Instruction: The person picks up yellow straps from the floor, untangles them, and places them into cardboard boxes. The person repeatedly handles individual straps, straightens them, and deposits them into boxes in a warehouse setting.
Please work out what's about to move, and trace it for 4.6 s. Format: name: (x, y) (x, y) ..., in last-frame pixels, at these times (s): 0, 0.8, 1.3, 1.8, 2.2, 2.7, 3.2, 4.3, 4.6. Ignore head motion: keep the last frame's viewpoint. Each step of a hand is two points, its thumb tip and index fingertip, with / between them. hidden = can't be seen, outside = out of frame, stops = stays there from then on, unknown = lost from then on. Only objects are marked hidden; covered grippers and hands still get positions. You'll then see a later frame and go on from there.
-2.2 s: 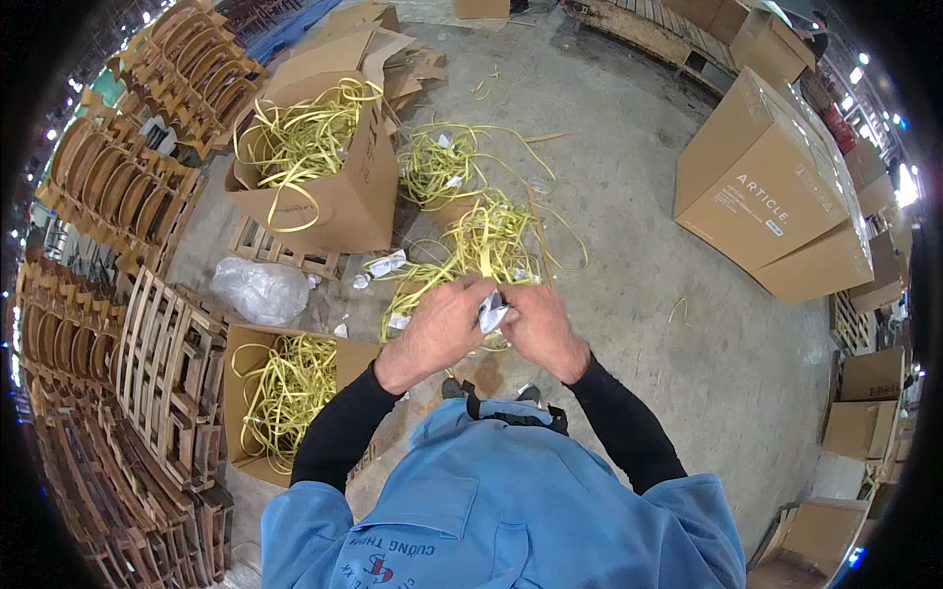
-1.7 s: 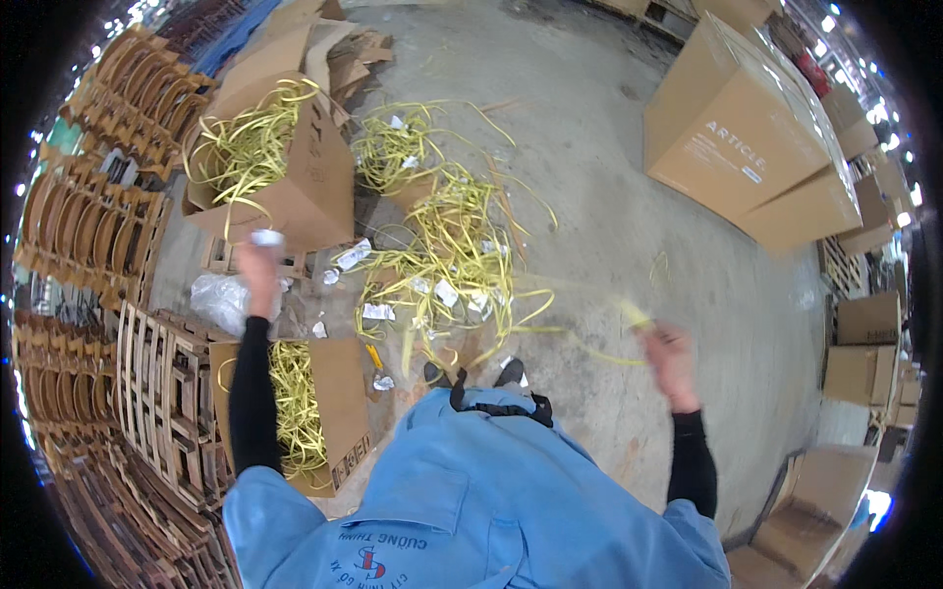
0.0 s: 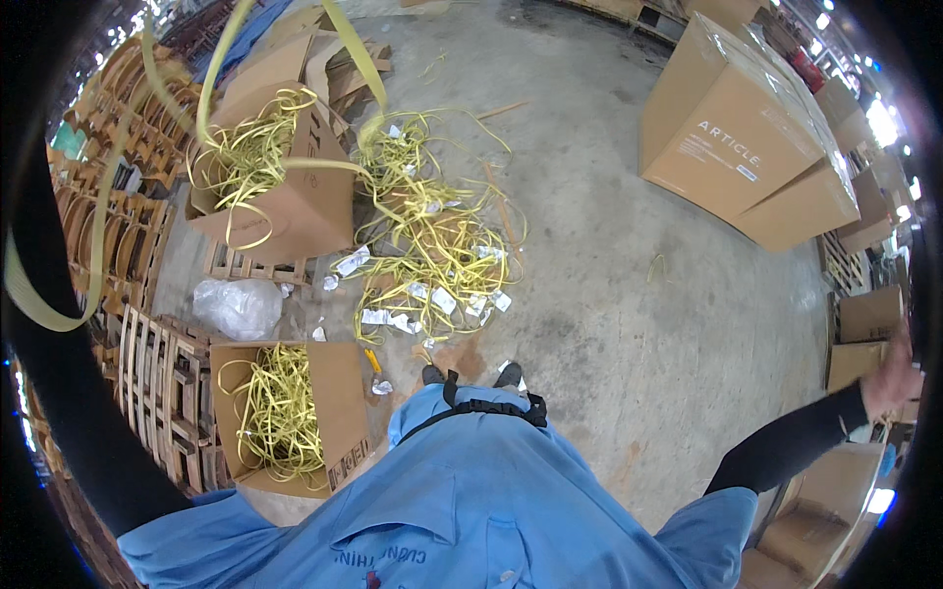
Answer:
knotted yellow plastic strap: (206, 96) (485, 242) (469, 279) (464, 288) (506, 257) (494, 279) (500, 280) (423, 265) (386, 261)
left hand: (260, 110)/(254, 91) (476, 227)/(509, 170) (448, 272)/(439, 254) (448, 293)/(447, 275) (455, 330)/(452, 312) (459, 319)/(428, 336) (468, 330)/(479, 302) (464, 287)/(445, 263) (428, 258)/(404, 247)

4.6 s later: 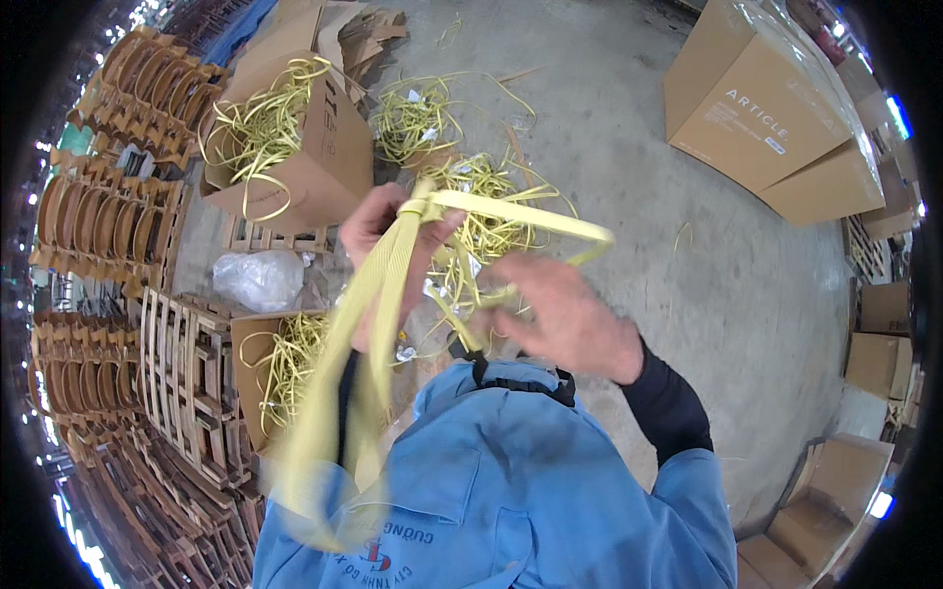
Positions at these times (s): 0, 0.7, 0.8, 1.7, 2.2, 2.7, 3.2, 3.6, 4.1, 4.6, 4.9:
knotted yellow plastic strap: (413, 221) (475, 278) (469, 282) (475, 324) (481, 366) (499, 386) (492, 397) (492, 394) (492, 403) (504, 398) (504, 402)
left hand: (459, 217)/(432, 206) (450, 300)/(458, 277) (447, 296)/(455, 274) (471, 343)/(459, 306) (479, 385)/(475, 367) (493, 402)/(451, 402) (490, 414)/(465, 413) (486, 407)/(487, 392) (489, 419)/(484, 415) (496, 408)/(487, 407) (494, 409)/(492, 404)
right hand: (482, 328)/(479, 280) (493, 288)/(487, 271) (488, 296)/(485, 276) (510, 337)/(501, 321) (509, 381)/(497, 359) (524, 398)/(514, 380) (519, 411)/(514, 395) (521, 414)/(522, 402) (518, 420)/(516, 410) (528, 416)/(527, 405) (524, 415)/(525, 404)

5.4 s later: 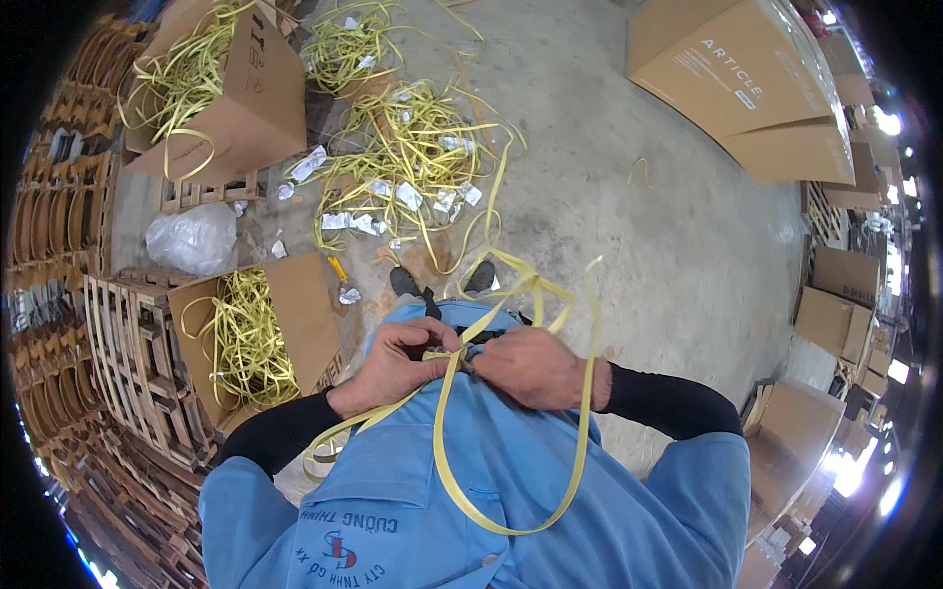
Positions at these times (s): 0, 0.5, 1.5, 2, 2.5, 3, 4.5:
knotted yellow plastic strap: (458, 356) (456, 358) (458, 354) (467, 348) (472, 329) (456, 347) (419, 358)
left hand: (457, 366)/(458, 353) (446, 369)/(451, 356) (446, 374)/(398, 382) (456, 372)/(402, 381) (452, 370)/(392, 369) (436, 383)/(380, 381) (474, 344)/(416, 307)
right hand: (489, 384)/(488, 373) (484, 375)/(484, 364) (482, 371)/(473, 357) (476, 378)/(460, 330) (506, 294)/(474, 308) (472, 362)/(455, 332) (471, 306)/(458, 280)

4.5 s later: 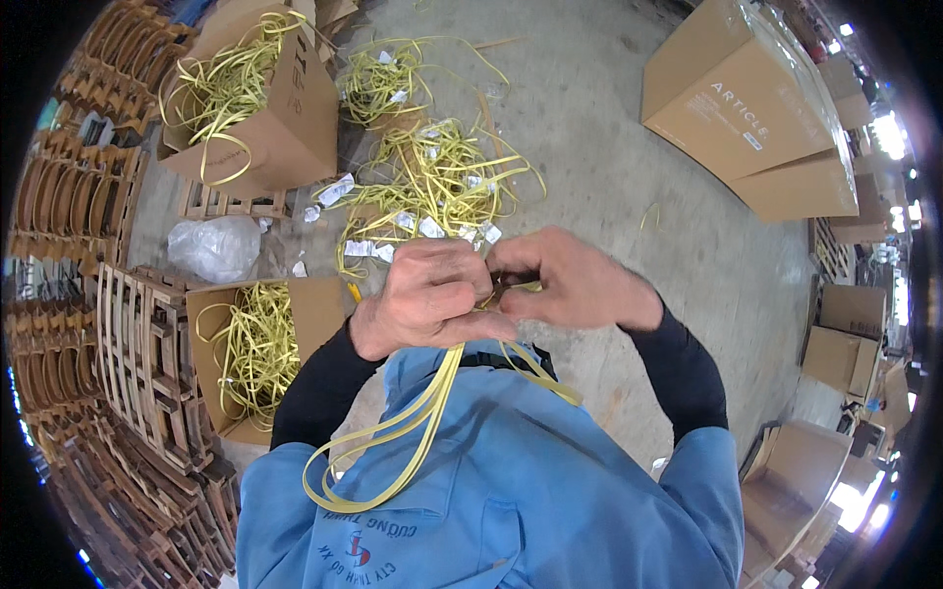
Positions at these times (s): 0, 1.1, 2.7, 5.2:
knotted yellow plastic strap: (457, 350) (510, 286) (474, 267) (820, 272)
left hand: (509, 339)/(460, 301) (519, 325)/(480, 316) (362, 185)/(362, 188) (430, 259)/(411, 152)
right hand: (506, 307)/(495, 285) (517, 214)/(506, 200) (572, 381)/(558, 386) (851, 161)/(855, 138)

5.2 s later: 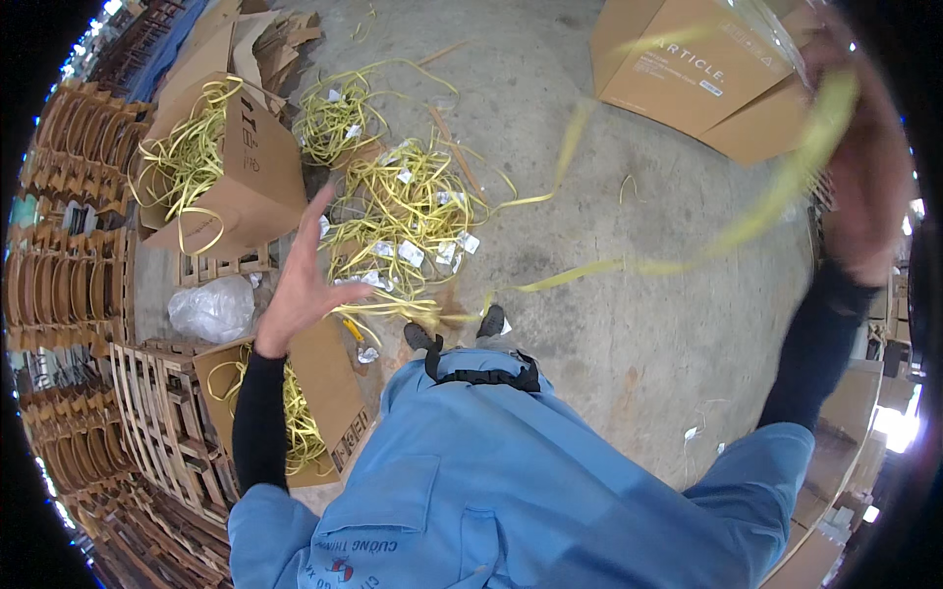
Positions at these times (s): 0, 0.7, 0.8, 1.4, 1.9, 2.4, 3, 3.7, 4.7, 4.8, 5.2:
knotted yellow plastic strap: (766, 206) (270, 183) (277, 221) (336, 209) (313, 201) (235, 197) (256, 178) (219, 367) (188, 508) (195, 496) (247, 459)
left hand: (369, 292)/(328, 198) (301, 222)/(266, 138) (151, 162)/(161, 102) (110, 263)/(99, 237) (341, 235)/(307, 167) (133, 244)/(123, 224) (102, 407)/(102, 401) (231, 380)/(231, 359) (183, 544)/(186, 547) (186, 509)/(194, 513) (285, 429)/(288, 433)
right hand: (762, 50)/(764, 22) (529, 32)/(466, 22) (331, 308)/(306, 266) (395, 162)/(383, 144) (328, 187)/(322, 166) (370, 173)/(357, 152) (512, 118)/(496, 108) (236, 330)/(233, 317) (234, 284)/(247, 286) (191, 374)/(201, 374) (204, 495)/(207, 495)

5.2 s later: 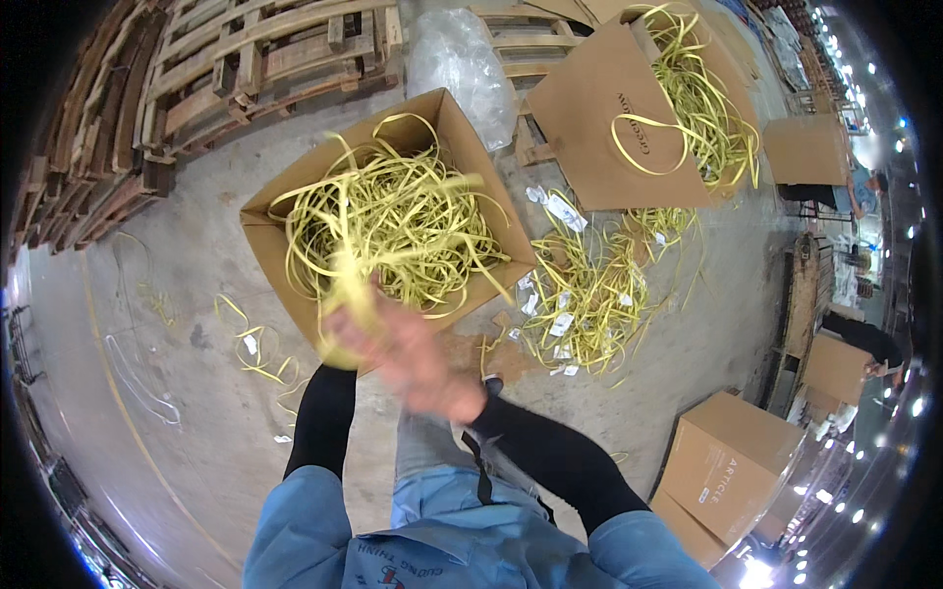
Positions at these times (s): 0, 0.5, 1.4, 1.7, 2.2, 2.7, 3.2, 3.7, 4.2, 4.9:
knotted yellow plastic strap: (351, 272) (381, 279) (403, 238) (407, 224) hidden hidden hidden hidden hidden hidden
tangled yellow plastic strap: hidden hidden hidden hidden hidden hidden hidden (570, 288) (613, 393) (661, 433)
left hand: (376, 271)/(362, 267) (385, 299)/(368, 291) (425, 251)/(414, 228) (422, 243)/(412, 224) (358, 269)/(355, 262) (391, 353)/(372, 334) (389, 267)/(382, 253) (484, 344)/(472, 323) (622, 365)/(618, 362) (668, 482)/(682, 469)
right hand: (341, 337)/(323, 320) (450, 252)/(450, 253) (511, 288)/(524, 270) (498, 289)/(508, 271) (497, 282)/(511, 262) (568, 408)/(572, 405) (566, 358)/(575, 353) (563, 295)/(565, 296) (608, 445)/(610, 428) (653, 418)/(653, 388)

